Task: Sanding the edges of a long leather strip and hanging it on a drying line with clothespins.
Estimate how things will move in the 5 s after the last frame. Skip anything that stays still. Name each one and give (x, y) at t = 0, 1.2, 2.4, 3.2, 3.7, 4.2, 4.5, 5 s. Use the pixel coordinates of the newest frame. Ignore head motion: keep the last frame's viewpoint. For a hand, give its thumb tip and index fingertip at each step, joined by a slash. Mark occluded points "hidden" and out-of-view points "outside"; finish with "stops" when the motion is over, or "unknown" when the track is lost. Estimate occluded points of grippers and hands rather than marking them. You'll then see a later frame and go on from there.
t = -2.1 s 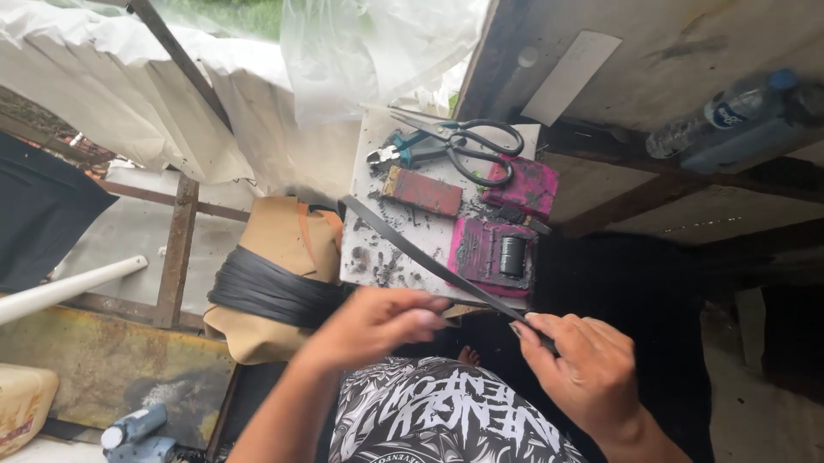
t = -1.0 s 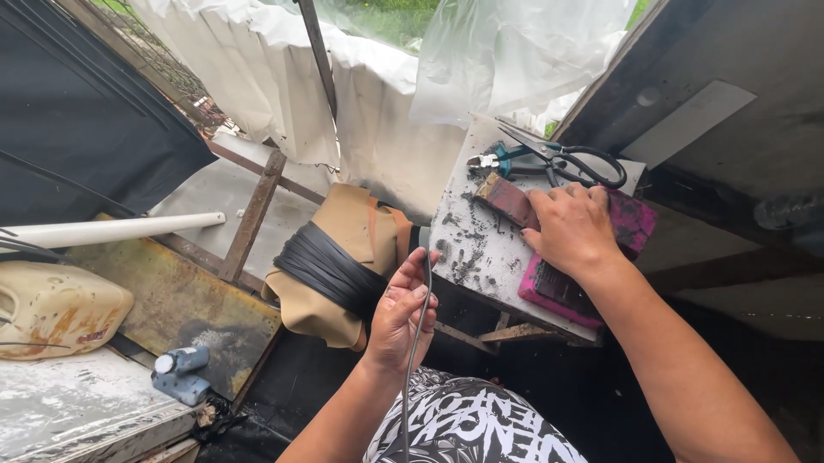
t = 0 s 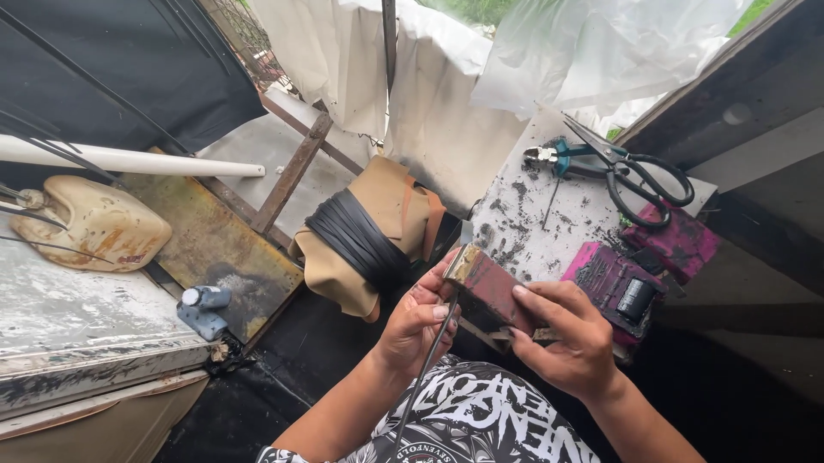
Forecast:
long black leather strip: (424, 369) (419, 360) (431, 381) (437, 391) (447, 373) (450, 379) (432, 353) (459, 326)
reddish-brown sanding block: (496, 289) (510, 307) (474, 268) (472, 342) (533, 291) (466, 260) (469, 273) (460, 384)
left hand: (449, 312)/(462, 252) (456, 308)/(469, 246) (435, 344)/(441, 299) (454, 348)/(470, 289) (460, 328)/(470, 264) (447, 357)/(447, 327) (431, 350)/(435, 302) (427, 357)/(450, 304)
right hand: (511, 333)/(518, 299) (531, 370)/(538, 302) (483, 306)/(497, 257) (505, 364)/(502, 333) (510, 346)/(504, 290) (462, 306)/(473, 253) (479, 310)/(491, 262) (498, 383)/(492, 350)

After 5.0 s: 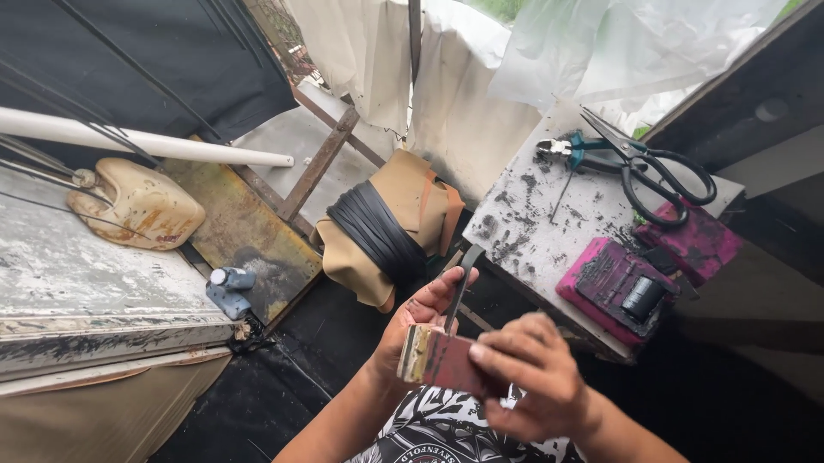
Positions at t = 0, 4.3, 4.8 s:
long black leather strip: (455, 306) (412, 220) (433, 218)
reddish-brown sanding block: (451, 361) hidden (575, 193)
left hand: (420, 333)/(448, 285) (411, 241)/(409, 208) (428, 251)/(431, 219)

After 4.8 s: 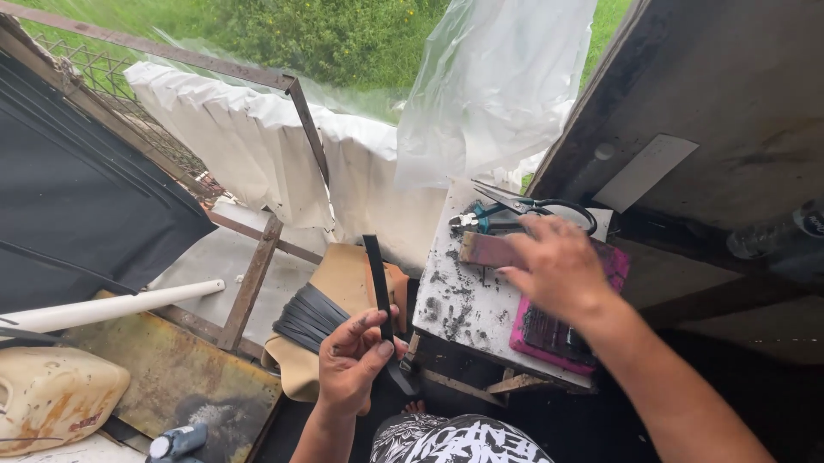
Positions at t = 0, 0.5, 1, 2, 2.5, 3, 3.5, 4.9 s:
long black leather strip: (384, 315) (363, 331) (456, 408) (441, 284) (558, 291) (543, 298) (544, 304) (619, 333)
left hand: (389, 348)/(382, 318) (266, 249)/(239, 227) (284, 272)/(267, 253) (328, 227)/(356, 208) (529, 294)/(534, 275) (510, 289)/(514, 285) (508, 292)/(512, 290) (561, 317)/(569, 313)
right hand: (499, 278)/(502, 249) (464, 419)/(458, 426) outside (617, 366)/(587, 329) (599, 298)/(589, 291) (587, 311)/(576, 309) (584, 317)/(578, 318) (671, 347)/(667, 349)

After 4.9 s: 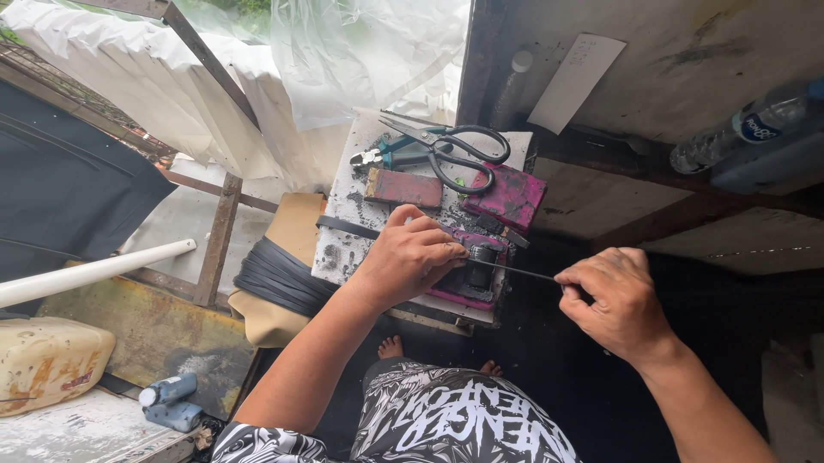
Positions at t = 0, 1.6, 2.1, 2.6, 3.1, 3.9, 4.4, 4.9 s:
long black leather strip: (515, 270) (585, 302) (543, 292) (515, 275) (503, 277) (478, 259) stops
right hand: (570, 280)/(563, 283) (790, 374)/(791, 355) (685, 357)/(679, 348) (606, 329)/(602, 321) (588, 316)/(589, 308) (502, 268)/(496, 268) (493, 262)/(483, 261) (500, 264)/(491, 262)

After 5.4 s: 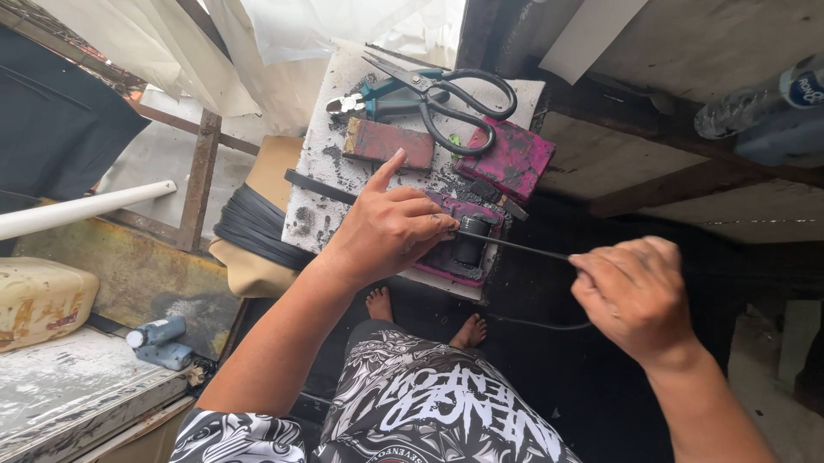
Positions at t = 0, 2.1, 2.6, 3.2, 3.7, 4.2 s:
long black leather strip: (528, 248) (635, 308) (731, 353) (761, 326) (750, 362) outside
left hand: (453, 229)/(451, 229) (449, 236)/(457, 233) (490, 248)/(500, 246) (747, 380)/(731, 376) outside unknown

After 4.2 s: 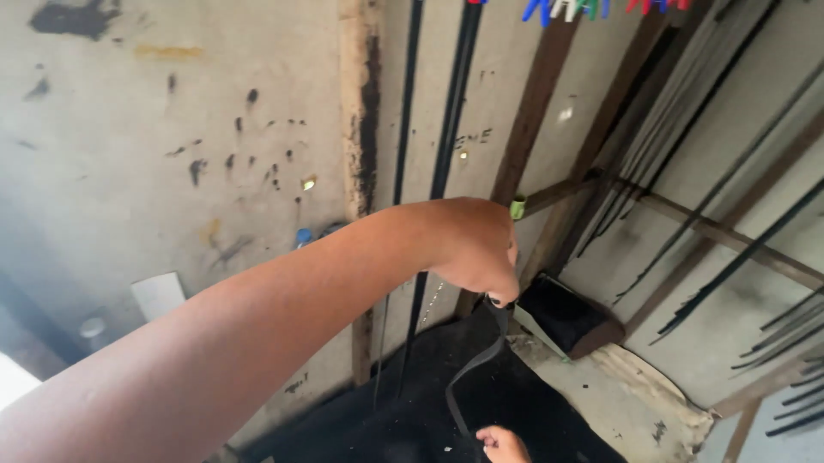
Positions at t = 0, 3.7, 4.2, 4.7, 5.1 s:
long black leather strip: (458, 379) (432, 371) (415, 374) (399, 376) (369, 401)
left hand: (507, 301)/(495, 289) outside outside outside outside
right hand: (490, 421)/(487, 409) (467, 286)/(479, 281) unknown

